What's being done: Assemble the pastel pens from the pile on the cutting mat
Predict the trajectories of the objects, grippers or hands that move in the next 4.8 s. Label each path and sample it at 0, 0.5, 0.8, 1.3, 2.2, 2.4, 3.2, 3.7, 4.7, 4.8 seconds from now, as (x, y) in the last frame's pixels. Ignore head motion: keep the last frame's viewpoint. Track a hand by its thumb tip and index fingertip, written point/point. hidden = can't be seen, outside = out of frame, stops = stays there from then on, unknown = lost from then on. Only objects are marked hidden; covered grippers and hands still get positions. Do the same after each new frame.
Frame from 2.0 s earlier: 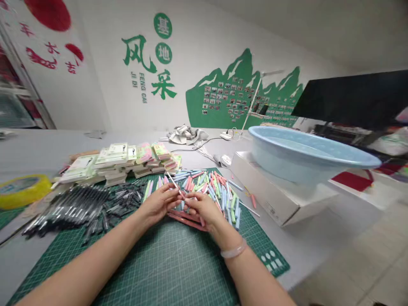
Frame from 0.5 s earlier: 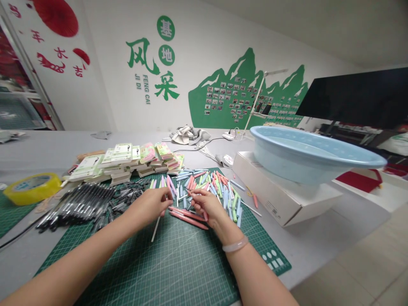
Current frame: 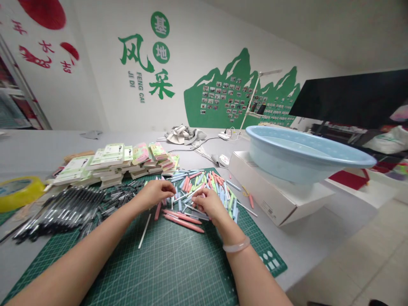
pink pen barrel: hidden hidden hidden hidden (231, 201) (226, 199) (227, 200) (226, 198) (226, 194) (227, 192)
left hand: (175, 195)/(176, 195) (175, 203)/(177, 204) (177, 201)/(180, 201) (192, 195)/(196, 196) (206, 208)/(216, 203) (201, 207)/(212, 204) (200, 190)/(207, 186) (187, 170)/(192, 173) (229, 174)/(233, 176) (232, 174)/(234, 177)
right hand: (191, 199)/(193, 197) (188, 204)/(187, 201) (189, 201)/(185, 201) (196, 195)/(193, 194) (225, 187)/(223, 184) (223, 187)/(223, 183) (224, 188)/(227, 184) (222, 185)/(225, 183) (228, 179)/(230, 182) (230, 177)/(231, 181)

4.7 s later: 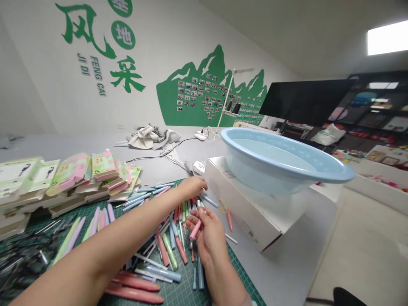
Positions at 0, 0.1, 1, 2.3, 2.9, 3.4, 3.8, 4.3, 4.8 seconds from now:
pink pen barrel: (196, 229) (197, 227) (179, 218) hidden hidden (141, 238) (145, 257) (154, 251) (155, 248)
short pink pen section: (81, 288) (81, 288) (81, 288) (81, 288) (81, 288) (81, 288) (81, 288) (83, 283) (84, 279)
coral pink assembled pen: (134, 295) (134, 295) (134, 295) (134, 295) (134, 295) (134, 295) (134, 295) (130, 301) outside
left hand: (203, 189)/(207, 192) (206, 189)/(209, 192) (180, 210)/(182, 205) (102, 253)/(101, 255) (115, 256)/(117, 260) (120, 254)/(123, 251) (115, 264)/(121, 258) (101, 301)/(107, 302) (84, 260)/(92, 261)
right hand: (198, 206)/(201, 208) (201, 204)/(203, 207) (173, 222)/(184, 211) (137, 257)/(139, 248) (130, 274)/(131, 256) (134, 259)/(138, 250) (124, 273)/(131, 253) (134, 259)/(142, 250) (138, 250)/(147, 247)

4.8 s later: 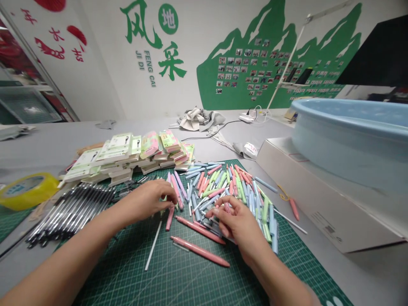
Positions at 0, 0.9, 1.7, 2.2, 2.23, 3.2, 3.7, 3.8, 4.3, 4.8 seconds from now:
pink pen barrel: (228, 209) (240, 202) (243, 202) (244, 203) (244, 203) (243, 205) stops
left hand: (173, 204)/(178, 206) (192, 216)/(197, 220) (210, 206)/(213, 206) (205, 206)/(210, 208) (204, 205)/(209, 207) (214, 196)/(211, 197) (215, 198)/(210, 195) (215, 198)/(210, 195) (217, 199)/(212, 197) (214, 197)/(212, 195)
right hand: (214, 207)/(218, 207) (228, 197)/(229, 198) (230, 197)/(231, 197) (231, 197)/(232, 196) (231, 197)/(233, 196) (230, 198)/(227, 197) stops

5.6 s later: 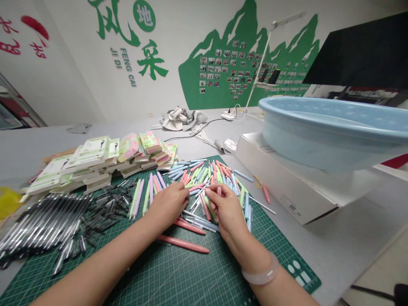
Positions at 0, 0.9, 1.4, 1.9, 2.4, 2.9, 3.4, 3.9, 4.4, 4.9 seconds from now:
pink pen barrel: (219, 193) (215, 194) (211, 198) (211, 197) (209, 196) (210, 199) (198, 193) (195, 195) stops
left hand: (187, 199)/(188, 201) (191, 194)/(192, 194) (191, 198)/(192, 197) (190, 198)/(190, 196) (194, 198)/(198, 194) (188, 192)/(188, 189) (184, 195)/(184, 191) (179, 187)/(178, 183) (183, 191)/(184, 187) (181, 190)/(180, 187)
right hand: (206, 189)/(209, 191) (202, 191)/(202, 191) (197, 196)/(197, 195) (197, 196)/(199, 200) (197, 195)/(197, 198) (214, 182)/(207, 184) (206, 188)/(205, 189) (201, 193)/(199, 192) stops

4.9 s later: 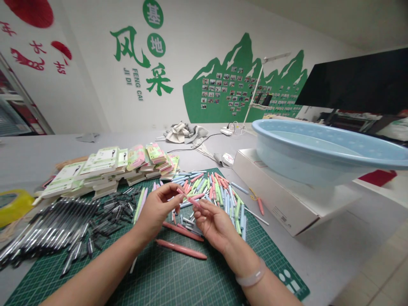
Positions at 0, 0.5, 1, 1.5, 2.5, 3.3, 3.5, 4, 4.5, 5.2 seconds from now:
white pen refill: (133, 265) (133, 265) (133, 265) (133, 265) (133, 265) (133, 265) (133, 265) (133, 265) (133, 265) (131, 252)
pink pen barrel: (195, 203) (209, 234) (208, 230) (205, 233) (204, 215) (204, 214) (204, 213) (203, 214) (184, 211) (187, 215)
left hand: (186, 196)/(185, 194) (190, 201)/(188, 200) (190, 200)/(190, 197) (190, 204)/(190, 202) (197, 218)/(200, 218) (194, 221)/(201, 219) (196, 220)/(199, 220) (196, 218)/(200, 214) (173, 207)/(175, 204) (136, 243)/(133, 246)
right hand: (200, 203)/(201, 202) (195, 204)/(193, 205) (196, 203)/(195, 208) (195, 205)/(196, 208) (207, 196)/(207, 206) (211, 194)/(210, 202) (211, 194)/(209, 201) (209, 195)/(205, 202) (187, 215)/(183, 210) (187, 215)/(185, 211)

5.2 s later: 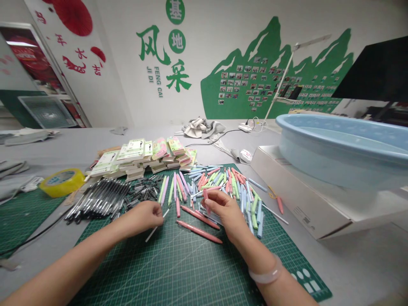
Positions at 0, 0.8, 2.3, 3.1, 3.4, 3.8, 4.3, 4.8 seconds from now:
white pen refill: (157, 226) (199, 178) (201, 171) (203, 177) (201, 185) (203, 190) hidden hidden
pink pen barrel: (207, 201) (203, 205) (206, 195) (207, 199) (202, 206) (205, 206) (247, 180) (239, 181)
left hand: (161, 219)/(159, 221) (200, 178)/(199, 177) (204, 179)/(203, 179) (206, 176)/(199, 180) (203, 192)/(198, 197) (206, 200)/(205, 197) (207, 201)/(208, 202) (216, 200)/(216, 203)
right hand: (206, 201)/(204, 197) (203, 205)/(201, 201) (216, 192)/(206, 190) (209, 202)/(204, 198) (198, 212)/(196, 211) (207, 203)/(196, 210) (254, 177)/(245, 180) (245, 179)/(237, 183)

